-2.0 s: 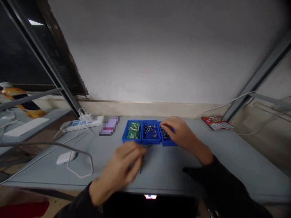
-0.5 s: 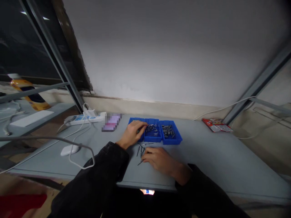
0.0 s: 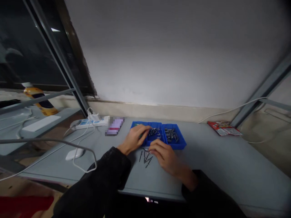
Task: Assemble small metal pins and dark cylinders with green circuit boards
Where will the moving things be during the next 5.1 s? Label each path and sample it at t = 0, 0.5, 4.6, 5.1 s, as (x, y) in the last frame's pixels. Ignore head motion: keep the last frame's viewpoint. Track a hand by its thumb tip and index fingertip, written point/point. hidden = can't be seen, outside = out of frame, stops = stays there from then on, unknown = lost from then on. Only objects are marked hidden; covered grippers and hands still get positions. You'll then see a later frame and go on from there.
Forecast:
small metal pin: (151, 150) (155, 127) (156, 132) (157, 132)
left hand: (148, 133)/(152, 130) (152, 127)/(154, 127) (154, 134)/(155, 132) (154, 133)/(155, 132)
right hand: (150, 152)/(146, 153) (159, 128)/(155, 128) unknown

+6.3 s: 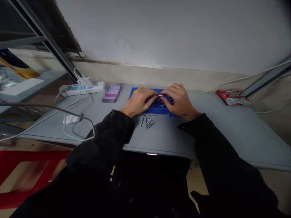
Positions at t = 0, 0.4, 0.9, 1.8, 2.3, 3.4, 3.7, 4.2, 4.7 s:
small metal pin: (156, 115) (156, 115) (156, 115) (156, 115) (151, 114) (171, 93) (160, 96) stops
left hand: (157, 98)/(158, 96) (158, 100)/(158, 99) (158, 100)/(158, 100) (150, 93)/(150, 93) (151, 100)/(151, 100) (151, 100)/(152, 98) (154, 96)/(154, 93) (161, 103)/(161, 100) (158, 100)/(159, 101)
right hand: (162, 98)/(160, 97) (162, 99)/(161, 101) (162, 99)/(161, 101) (163, 97)/(162, 95) (156, 118)/(153, 119) (168, 93)/(167, 95) (164, 96)/(163, 97) (164, 98)/(161, 100) (163, 98)/(160, 100)

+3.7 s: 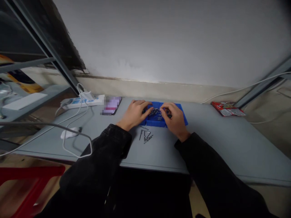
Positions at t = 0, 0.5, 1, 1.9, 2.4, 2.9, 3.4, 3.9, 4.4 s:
small metal pin: (145, 128) (145, 128) (145, 128) (145, 128) (145, 128) (145, 128) (146, 128) (147, 128) (150, 120)
left hand: (153, 109)/(152, 106) (159, 117)/(159, 113) (156, 114)/(157, 114) (155, 114)/(156, 114) (155, 114)/(155, 114) (153, 111)/(153, 112) (150, 107)/(150, 108) (151, 109)/(151, 110) (148, 107)/(150, 110)
right hand: (162, 110)/(161, 110) (162, 112)/(159, 114) (161, 112)/(158, 113) (159, 112)/(157, 113) (161, 112)/(159, 112) (165, 108)/(163, 110) (149, 130)/(146, 131) (150, 130)/(150, 132) (151, 122)/(150, 122)

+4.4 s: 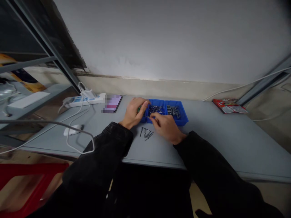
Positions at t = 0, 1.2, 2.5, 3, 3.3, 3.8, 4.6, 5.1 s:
small metal pin: (150, 117) (156, 110) hidden hidden hidden hidden hidden hidden
small metal pin: hidden hidden (147, 130) (148, 128) (148, 128) (148, 128) (151, 116) (155, 113)
left hand: (148, 104)/(150, 107) (154, 111)/(154, 113) (150, 106)/(150, 109) (150, 106)/(150, 109) (151, 107)/(150, 108) (151, 107)/(151, 108) (150, 108)/(150, 109) (140, 114)/(141, 110)
right hand: (151, 119)/(150, 119) (159, 110)/(159, 111) (164, 105)/(164, 104) (146, 129)/(147, 130) (149, 128)/(150, 130) (148, 129)/(149, 129) (152, 118)/(150, 117) (167, 120)/(164, 119)

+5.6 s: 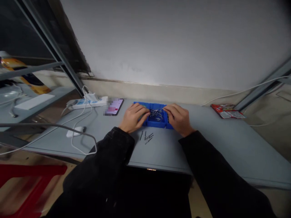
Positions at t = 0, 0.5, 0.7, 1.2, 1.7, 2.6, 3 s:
left hand: (149, 114)/(148, 113) (158, 113)/(158, 110) (158, 115)/(158, 113) (157, 113)/(157, 112) stops

